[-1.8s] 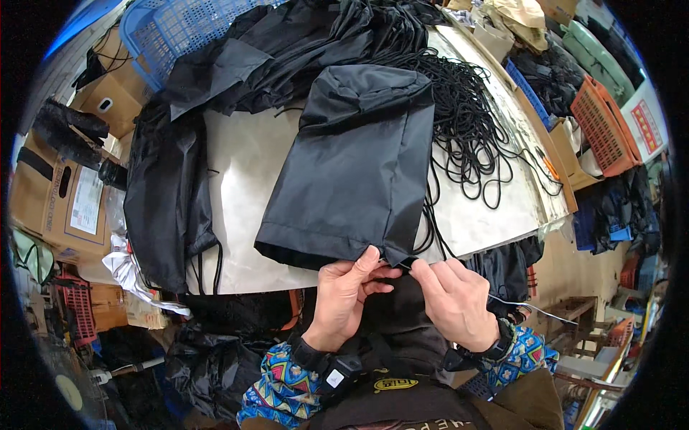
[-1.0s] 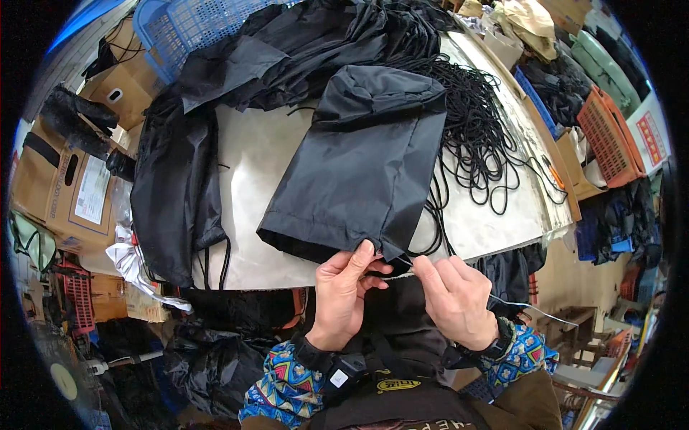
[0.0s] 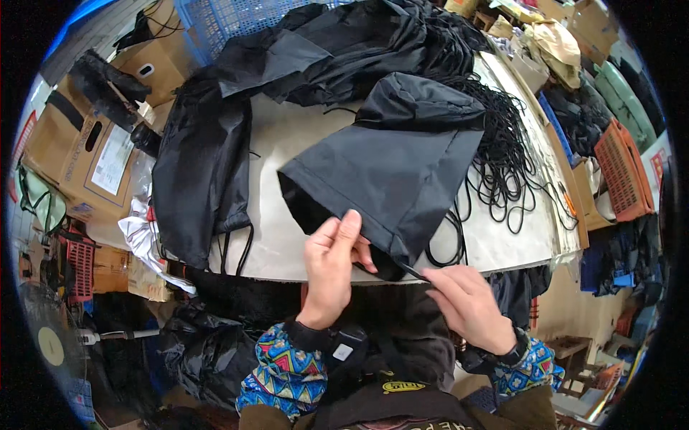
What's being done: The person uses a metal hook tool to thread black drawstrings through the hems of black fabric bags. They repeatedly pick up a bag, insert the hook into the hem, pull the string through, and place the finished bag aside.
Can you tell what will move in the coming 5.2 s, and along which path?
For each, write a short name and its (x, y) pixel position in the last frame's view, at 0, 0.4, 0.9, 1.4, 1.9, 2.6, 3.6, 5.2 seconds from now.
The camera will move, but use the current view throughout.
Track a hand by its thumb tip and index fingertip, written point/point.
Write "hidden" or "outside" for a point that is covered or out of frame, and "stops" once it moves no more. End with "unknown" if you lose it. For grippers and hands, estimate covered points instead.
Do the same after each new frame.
black fabric bag: (390, 174) (404, 153) (426, 144) (499, 174) (413, 157) (442, 188) (445, 170) (438, 161)
metal wire hook tool: (415, 273) (371, 208) (375, 181) (602, 255) (588, 299) (459, 326) (462, 312) (429, 277)
black drawstring: (420, 275) (438, 274) (443, 274) (602, 256) (515, 285) (440, 306) (441, 285) (446, 294)
left hand: (353, 214)/(361, 236) (418, 245)/(412, 274) (438, 248)/(420, 264) (414, 249)/(427, 229) (326, 203)/(334, 194) (416, 293)/(418, 284) (414, 260)/(420, 269) (373, 215)/(380, 230)
right hand: (439, 289)/(432, 270) (447, 278)/(446, 268) (455, 271)/(453, 265) (595, 268)/(597, 208) (612, 290)/(607, 285) (421, 307)/(424, 306) (443, 299)/(443, 287) (457, 311)/(457, 299)

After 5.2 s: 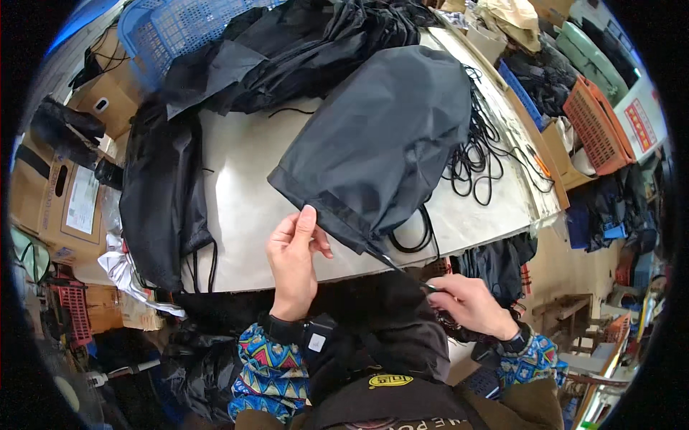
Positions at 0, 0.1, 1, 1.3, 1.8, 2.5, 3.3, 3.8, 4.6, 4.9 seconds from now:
black fabric bag: (377, 145) (372, 143) (443, 161) (462, 183) (410, 184) (245, 146) (410, 178) (402, 162) (335, 165) (341, 168)
metal wire hook tool: (393, 266) (384, 254) (335, 124) (453, 171) hidden (644, 266) (486, 256) (466, 255) (455, 249) (469, 254)
black drawstring: (415, 279) (414, 271) (324, 110) (406, 163) (552, 298) (235, 243) (259, 274) (288, 259) (257, 298) (252, 289)
left hand: (318, 213)/(328, 227) (341, 230)/(347, 243) (403, 249)/(400, 245) (416, 262)/(414, 252) (324, 228)/(325, 215) (202, 230)/(207, 221) (275, 191)/(315, 188) (373, 185)/(355, 148) (232, 342)/(235, 339) (282, 300)/(276, 277)
right hand: (429, 296)/(427, 284) (438, 293)/(437, 282) (420, 274)/(427, 283) (478, 224)/(494, 179) unknown

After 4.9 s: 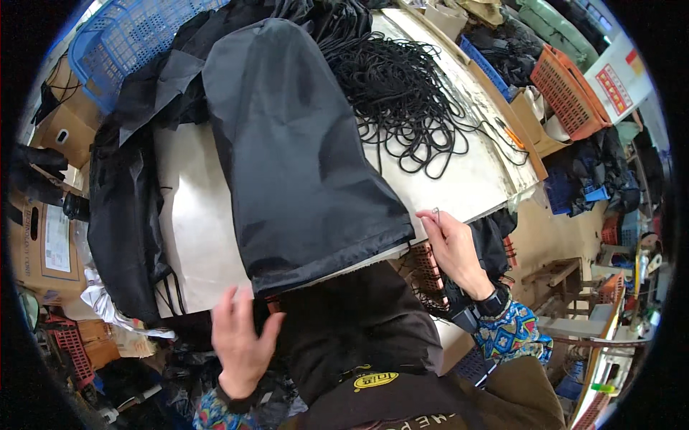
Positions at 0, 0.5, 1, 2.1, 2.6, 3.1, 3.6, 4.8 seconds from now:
black fabric bag: (299, 167) (281, 139) (285, 158) (284, 144) stops
metal wire hook tool: (447, 242) (418, 264) (439, 251) (528, 223) (484, 263) (473, 252) (400, 307) (418, 296)
black drawstring: (230, 301) (214, 283) (197, 239) (205, 271) stops
black drawstring: hidden (380, 188) (394, 204) (474, 179) (390, 295) (325, 281) (372, 287) (391, 231)
left hand: (258, 312)/(247, 290) (198, 230)/(200, 218) (206, 259)/(196, 241) (370, 347)/(377, 342) (319, 324)/(334, 318) (199, 304)/(208, 288) (338, 297)/(338, 289) (342, 282)/(347, 280)
right hand: (426, 223)/(423, 216) (380, 242)/(385, 240) (411, 239)/(420, 234) (504, 202)/(501, 205) (444, 271)/(438, 271) (462, 252)/(460, 252) (369, 316)/(364, 313) (389, 291)/(379, 275)

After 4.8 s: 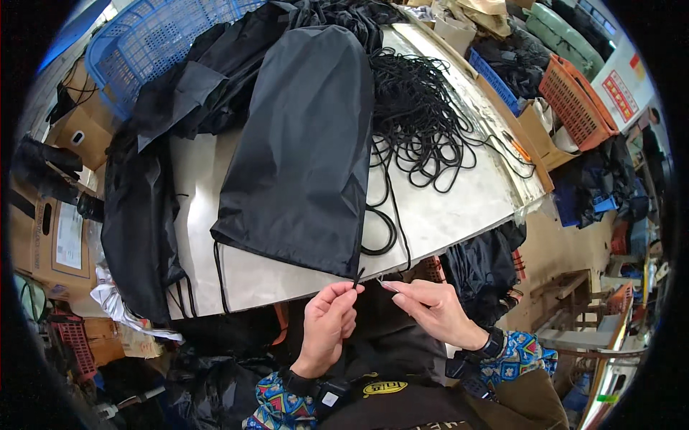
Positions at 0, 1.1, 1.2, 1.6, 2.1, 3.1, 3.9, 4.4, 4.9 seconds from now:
metal wire hook tool: (425, 304) (406, 334) (398, 360) (389, 407) (371, 329) (403, 290) (403, 291) (412, 302) (398, 293)
left hand: (352, 290)/(358, 288) (332, 294)/(337, 293) (300, 285)/(307, 284) (355, 304)/(354, 306) (292, 283)/(295, 275) (322, 289)/(321, 282) (339, 270)/(346, 277) (332, 270)/(335, 280) (331, 264)/(332, 277)
right hand: (397, 299)/(388, 284) (384, 337)/(376, 330) (388, 365)/(378, 357) (387, 413)/(379, 416) (375, 345)/(377, 342) (384, 285)/(383, 281) (377, 282)/(376, 273) (380, 298)/(379, 290) (373, 292)/(364, 278)

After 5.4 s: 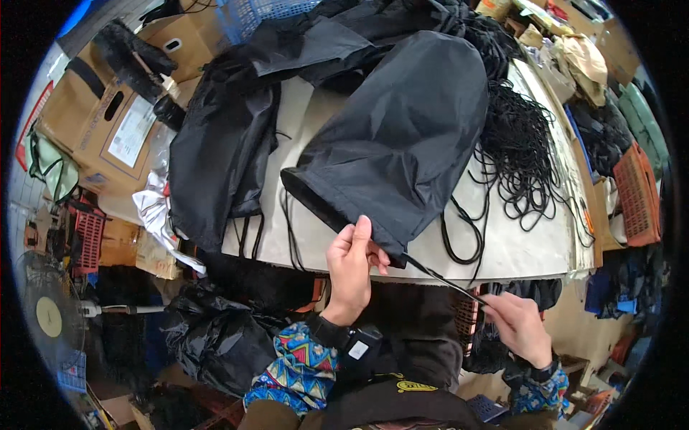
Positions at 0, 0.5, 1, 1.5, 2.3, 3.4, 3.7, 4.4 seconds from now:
black fabric bag: (396, 148) (444, 158) (483, 158) (486, 188) (483, 195) (500, 183) (495, 196) (513, 212)
metal wire hook tool: (441, 279) (400, 234) (369, 129) (589, 282) (482, 312) (471, 310) (460, 303) (437, 216)
black drawstring: (291, 231) (320, 218) (344, 205) (427, 269) (366, 221) (369, 220) (365, 225) hidden
black drawstring: (458, 288) (484, 270) (341, 93) (581, 280) (474, 277) (462, 299) (465, 309) (456, 299)
left hand: (363, 218)/(377, 235) (430, 248)/(438, 266) (468, 269)/(474, 253) (392, 256)/(388, 258) (433, 297)/(434, 299) (448, 263)/(444, 274) (428, 233)/(432, 248) (451, 256)/(449, 273)
right hand: (488, 312)/(484, 298) (474, 298)/(468, 295) (468, 293)/(468, 293) (626, 283)/(617, 262) (459, 279)/(458, 281) (482, 330)/(481, 323) (474, 325)/(471, 320) (463, 307)/(454, 308)

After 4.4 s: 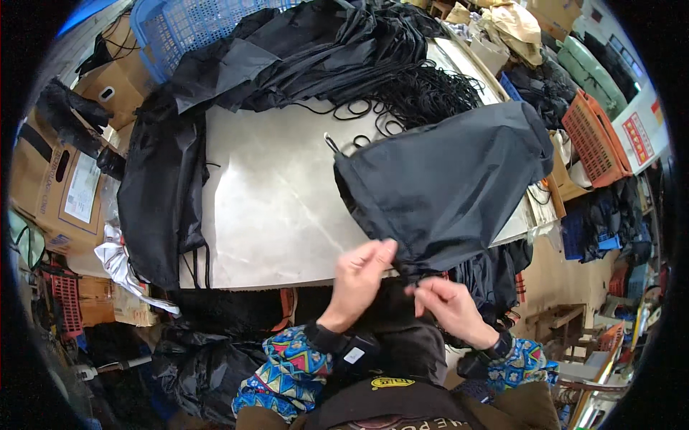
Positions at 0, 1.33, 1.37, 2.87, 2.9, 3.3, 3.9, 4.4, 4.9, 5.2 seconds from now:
black fabric bag: (441, 188) (419, 275) (419, 278) (135, 198) (148, 185) (161, 192) stops
metal wire hook tool: (371, 210) (587, 223) (592, 220) (507, 238) (512, 243) (473, 236) (450, 296) (468, 278) (432, 316) (451, 291)
black drawstring: (411, 286) (528, 195) (507, 204) hidden hidden hidden hidden hidden hidden hidden
black drawstring: hidden (367, 166) (367, 166) (367, 166) (367, 166) (367, 166) (421, 191) (363, 223) (399, 218) (418, 217)
left hand: (392, 245)/(394, 263) (401, 213)/(377, 183) (403, 212)/(386, 193) (192, 158)/(183, 141) (197, 152)/(187, 135) (156, 149)/(148, 152) (406, 293)/(405, 288) (380, 281)/(391, 286) (380, 278)/(391, 272) (383, 288)/(393, 281)
right hand: (419, 292)/(411, 295) (623, 245)/(611, 226) (623, 254)/(613, 233) (512, 234)/(511, 234) (514, 237)/(513, 237) (459, 230)/(458, 223) (427, 305)/(419, 298) (440, 313)/(429, 303) (415, 327)/(404, 320) (424, 289)/(420, 275)

